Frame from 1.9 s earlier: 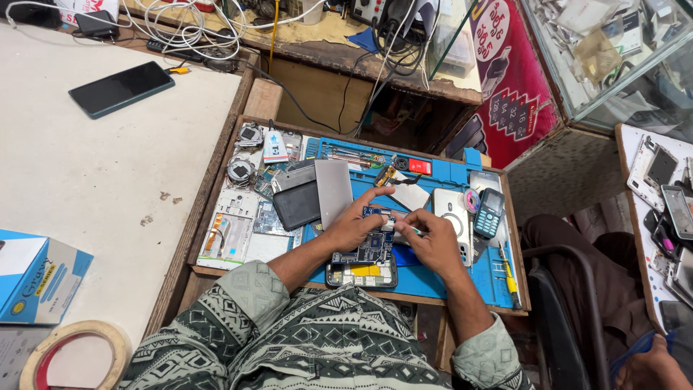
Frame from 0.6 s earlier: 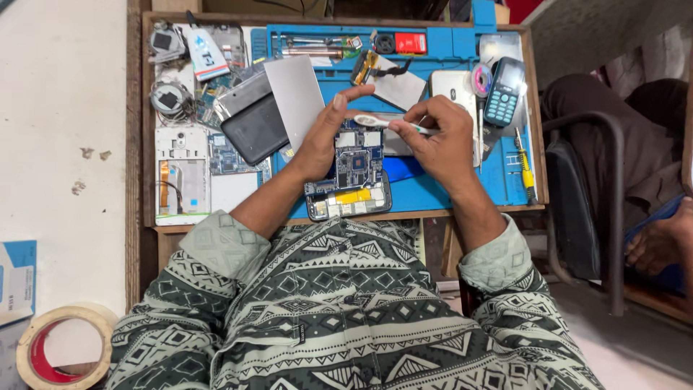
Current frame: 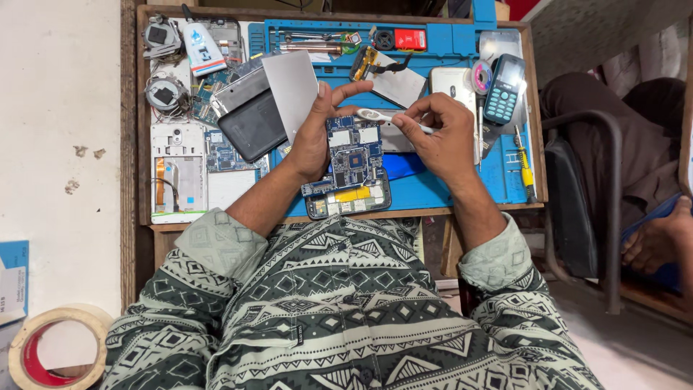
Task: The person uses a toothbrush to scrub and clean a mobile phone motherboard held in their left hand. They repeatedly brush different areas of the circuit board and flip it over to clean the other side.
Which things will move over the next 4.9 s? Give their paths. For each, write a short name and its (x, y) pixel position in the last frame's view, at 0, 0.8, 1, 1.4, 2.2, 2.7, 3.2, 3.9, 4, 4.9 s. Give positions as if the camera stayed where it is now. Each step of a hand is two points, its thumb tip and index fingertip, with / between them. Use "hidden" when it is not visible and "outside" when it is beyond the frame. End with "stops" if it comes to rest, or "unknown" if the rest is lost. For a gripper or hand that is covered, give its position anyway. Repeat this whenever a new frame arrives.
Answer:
blue phone motherboard: (353, 155) (345, 164) (342, 169) (336, 171) (340, 172) (349, 166) (377, 155) (382, 138) (381, 136) (378, 132)
white and green toothbrush: (398, 121) (384, 172) (379, 177) (372, 173) (385, 174) (405, 154) (443, 137) (427, 131) stops
left hand: (321, 82)/(372, 85) (331, 90)/(372, 98) (332, 95)/(371, 100) (330, 97)/(369, 102) (338, 99)/(371, 101) (346, 109)/(366, 89) (372, 122)/(375, 111) (362, 112)/(372, 99) (362, 112)/(372, 99) (357, 111)/(368, 85)
right hand: (395, 117)/(410, 115) (366, 149)/(361, 133) (363, 152)/(357, 140) (355, 157)/(351, 143) (358, 162)/(357, 139) (374, 145)/(385, 126) (398, 132)/(405, 110) (392, 138)/(397, 109) stops

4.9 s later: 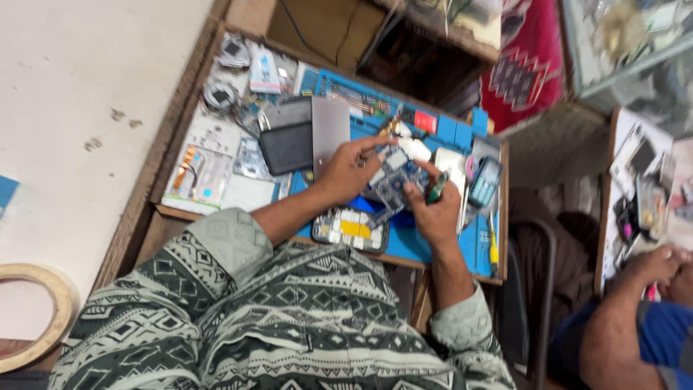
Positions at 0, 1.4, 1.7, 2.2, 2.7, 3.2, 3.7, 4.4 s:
white and green toothbrush: (437, 188) (437, 188) (436, 187) (435, 186) (433, 187) (433, 186) (428, 187) (414, 189)
left hand: (384, 158)/(397, 140) (381, 151)/(393, 139) (381, 151)/(393, 138) (380, 150)/(393, 138) (380, 149)/(392, 138) (378, 149)/(392, 136) (379, 148)/(392, 134) (376, 143)/(387, 131)
right hand: (406, 184)/(415, 162) (403, 182)/(416, 159) (403, 183)/(414, 159) (402, 181)/(413, 158) (401, 183)/(412, 158) (401, 182)/(412, 158) (401, 182)/(412, 158) (386, 199)/(408, 152)

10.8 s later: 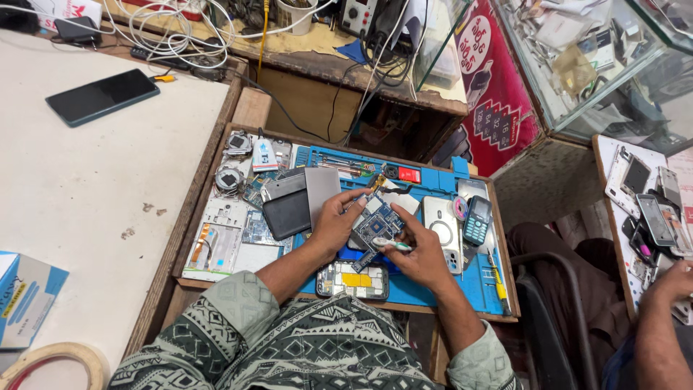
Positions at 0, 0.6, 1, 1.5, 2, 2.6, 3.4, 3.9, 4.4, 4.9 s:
white and green toothbrush: (397, 246) (394, 250) (392, 251) (387, 252) (385, 251) (390, 250) (382, 251) (382, 251) (385, 243) (383, 244)
left hand: (365, 201)/(373, 192) (364, 203)/(371, 197) (363, 203)/(370, 200) (362, 201)/(367, 198) (360, 201)/(367, 200) (351, 202)/(358, 192) (347, 204)/(351, 194) (349, 204)/(354, 199) (354, 202)/(359, 193) (357, 198)/(362, 195)
right hand: (384, 249)/(392, 205) (383, 254)/(393, 208) (380, 257)/(391, 205) (377, 260)/(389, 204) (377, 260)/(389, 204) (379, 258)/(396, 202) (377, 260)/(389, 210) (379, 260)/(387, 215) (379, 249)/(382, 211) (376, 249)/(376, 210)

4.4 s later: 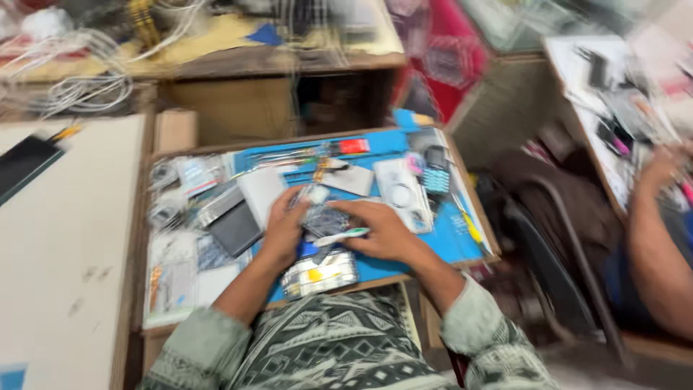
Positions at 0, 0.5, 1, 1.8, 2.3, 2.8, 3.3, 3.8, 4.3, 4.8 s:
right hand: (343, 244)/(331, 206) (342, 243)/(326, 206) (345, 240)/(336, 189) (344, 243)/(333, 194) stops

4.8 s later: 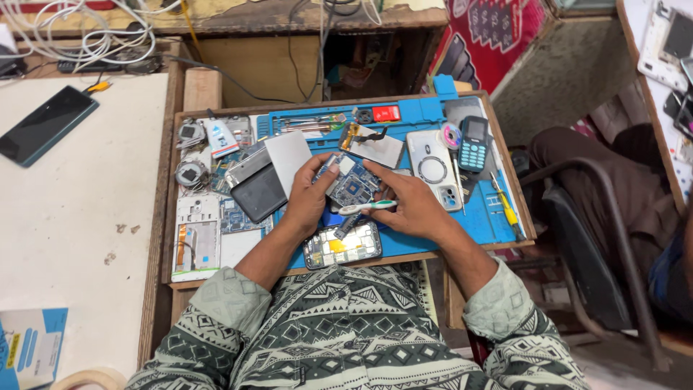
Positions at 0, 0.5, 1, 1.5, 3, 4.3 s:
white and green toothbrush: (371, 206) (373, 207) (356, 209) (359, 224) (349, 239) (336, 235)
right hand: (366, 217)/(363, 162) (365, 217)/(362, 163) (339, 199)/(350, 168) (340, 215)/(336, 191) (333, 233)/(332, 217) (331, 231)/(326, 207)

